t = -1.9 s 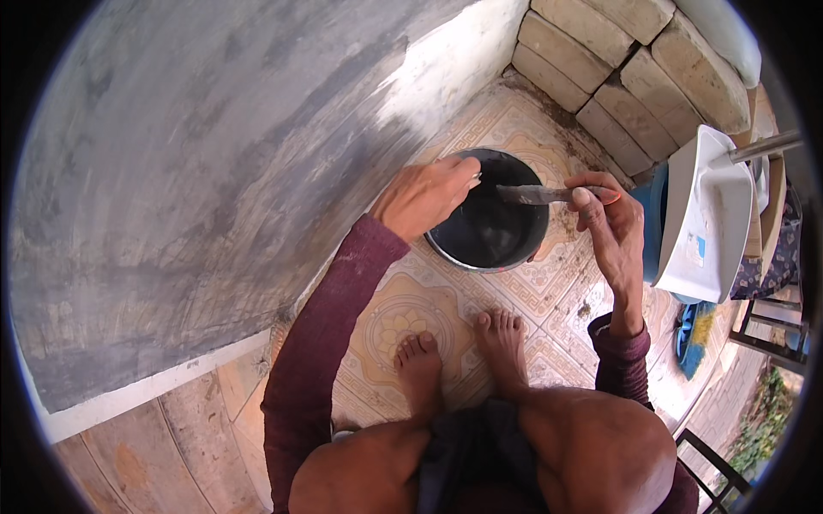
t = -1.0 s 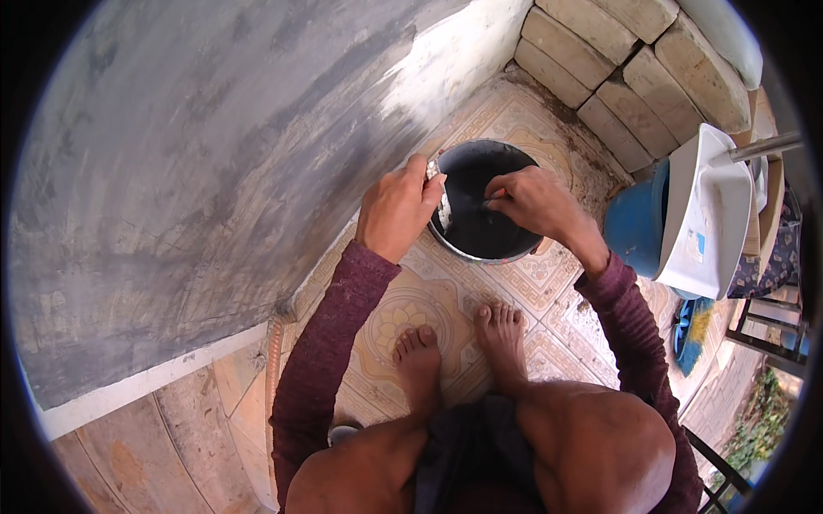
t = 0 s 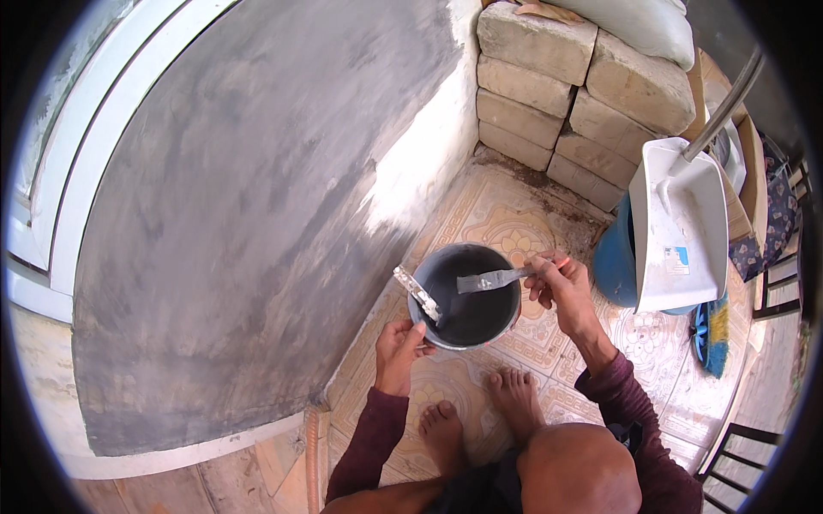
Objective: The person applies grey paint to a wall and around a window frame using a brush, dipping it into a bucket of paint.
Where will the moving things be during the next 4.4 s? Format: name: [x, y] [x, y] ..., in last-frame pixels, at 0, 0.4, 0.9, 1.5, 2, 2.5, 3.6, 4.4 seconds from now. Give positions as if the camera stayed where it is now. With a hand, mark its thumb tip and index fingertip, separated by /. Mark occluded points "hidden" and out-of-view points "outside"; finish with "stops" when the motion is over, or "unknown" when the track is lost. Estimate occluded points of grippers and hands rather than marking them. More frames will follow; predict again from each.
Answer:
paint brush: [507, 276] [500, 169] [441, 178] [434, 192] [439, 180] [468, 151] [499, 105] [420, 210]
paint bucket with red-patterned rim: [465, 297] [446, 326] [449, 324] [446, 326] [419, 363] [415, 370] stops
left hand: [420, 325]/[418, 322] [398, 365]/[395, 357] [340, 424]/[334, 408] [402, 371]/[403, 368] [375, 405]/[377, 399] [362, 436]/[363, 428] [386, 469]/[383, 460] [385, 470]/[382, 459]
right hand: [539, 260]/[531, 267] [543, 183]/[523, 172] [458, 201]/[450, 182] [457, 209]/[444, 195] [456, 202]/[447, 184] [484, 178]/[475, 164] [511, 123]/[504, 112] [444, 227]/[429, 211]

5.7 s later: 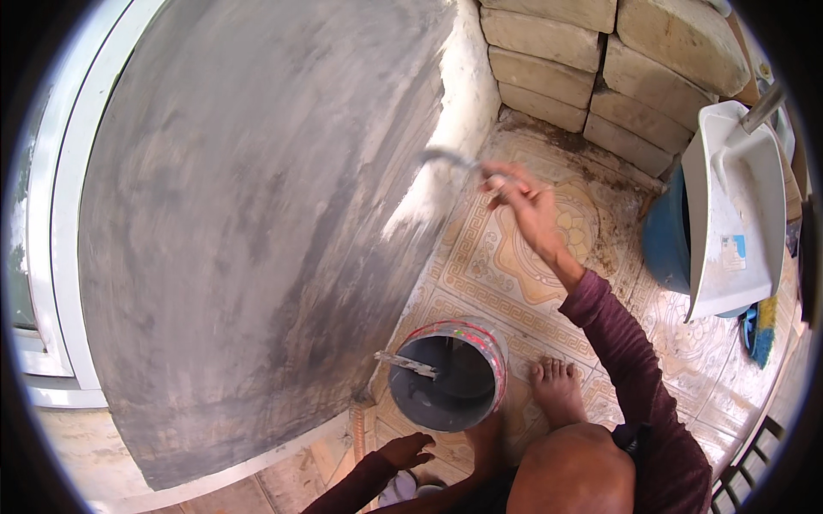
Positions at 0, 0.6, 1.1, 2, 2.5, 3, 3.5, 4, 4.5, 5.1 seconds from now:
paint brush: [471, 166] [461, 178] [425, 252] [453, 219] [424, 240] [423, 268] [424, 278] [425, 283] [432, 251] [438, 162]
right hand: [493, 188]/[479, 173] [487, 195]/[475, 178] [457, 263]/[444, 246] [479, 254]/[472, 229] [454, 257]/[443, 239] [443, 278]/[431, 262] [456, 290]/[444, 273] [456, 289]/[443, 272] [459, 268]/[446, 247] [481, 172]/[465, 160]

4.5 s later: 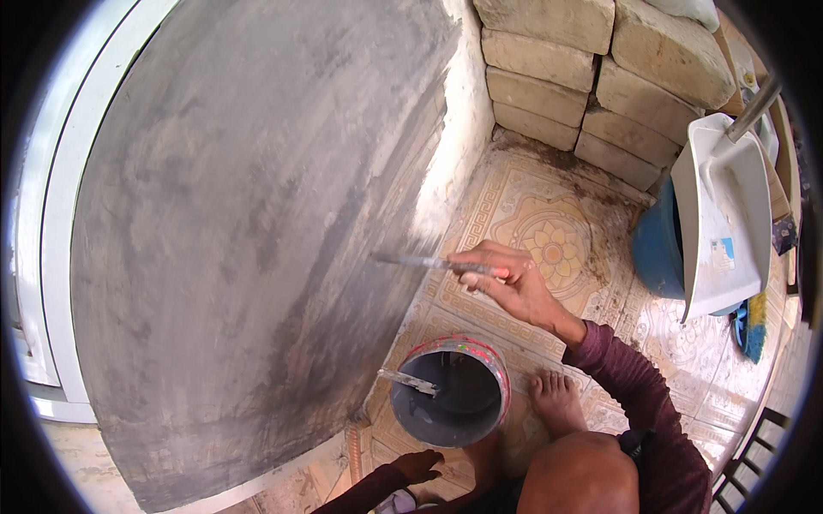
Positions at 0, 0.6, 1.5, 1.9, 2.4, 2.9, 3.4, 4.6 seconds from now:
paint brush: [440, 263] [448, 174] [508, 65] [515, 65] [529, 58] [513, 75] [499, 101] [430, 331]
right hand: [467, 280]/[453, 260] [490, 185]/[474, 174] [523, 86]/[516, 75] [532, 83]/[526, 71] [552, 72]/[544, 62] [532, 94]/[521, 80] [515, 123]/[505, 110] [454, 337]/[436, 318]

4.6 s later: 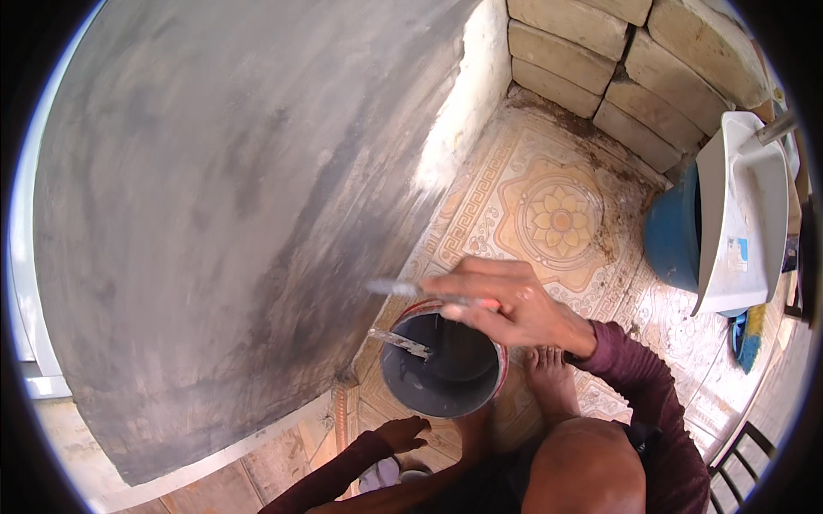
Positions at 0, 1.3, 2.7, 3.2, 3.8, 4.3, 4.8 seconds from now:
paint brush: [427, 293] [473, 362] [519, 127] [504, 129] [520, 102] [517, 89] [527, 67]
right hand: [454, 302]/[434, 279] [487, 362]/[484, 352] [532, 149]/[525, 135] [525, 145]/[516, 132] [540, 117]/[531, 105] [538, 107]/[527, 94] [549, 87]/[539, 72]

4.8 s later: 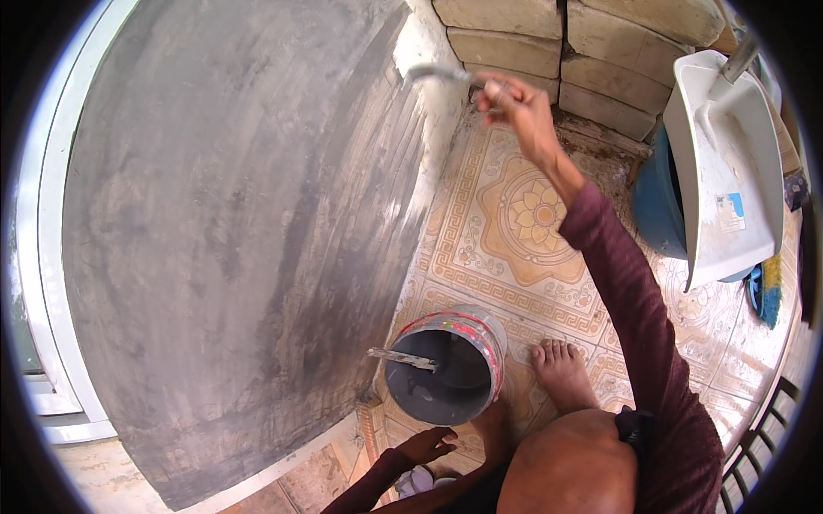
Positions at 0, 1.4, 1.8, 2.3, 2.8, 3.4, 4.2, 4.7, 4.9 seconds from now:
paint brush: [463, 77] [446, 64] [441, 63] [460, 28] [470, 37] [461, 85] [433, 227] [459, 135] [425, 209]
right hand: [488, 90]/[478, 77] [461, 80]/[452, 68] [452, 75]/[446, 63] [483, 41]/[473, 30] [488, 51]/[479, 43] [481, 108]/[471, 96] [475, 238]/[456, 227] [478, 160]/[472, 141] [441, 232]/[432, 210]

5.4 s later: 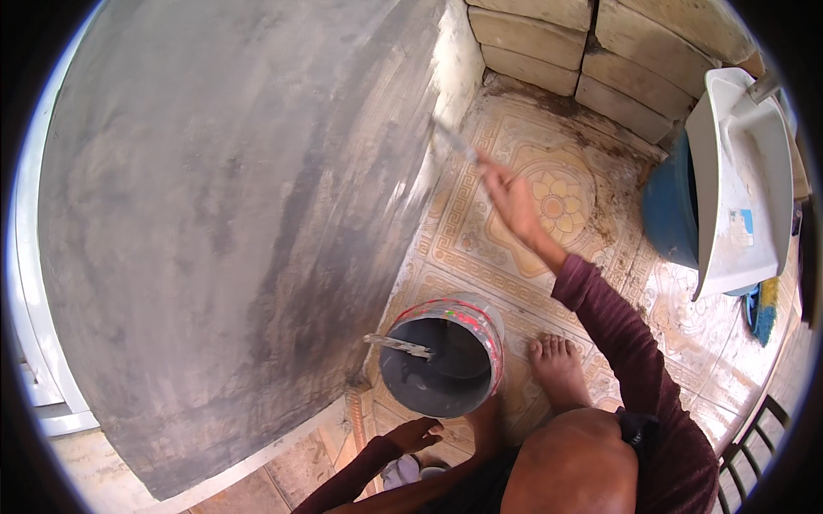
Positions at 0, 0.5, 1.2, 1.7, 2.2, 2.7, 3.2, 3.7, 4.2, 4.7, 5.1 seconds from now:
paint brush: [468, 152] [472, 155] [443, 199] [474, 163] [464, 173] [448, 208] [433, 258] [437, 237] [455, 193] [467, 158] [488, 289]
right hand: [481, 175]/[474, 163] [484, 182]/[476, 163] [465, 225]/[456, 206] [482, 187]/[478, 172] [478, 195]/[471, 177] [468, 221]/[454, 209] [456, 263]/[442, 246] [455, 249]/[444, 230] [475, 220]/[465, 200] [481, 182]/[475, 165] [538, 297]/[521, 278]

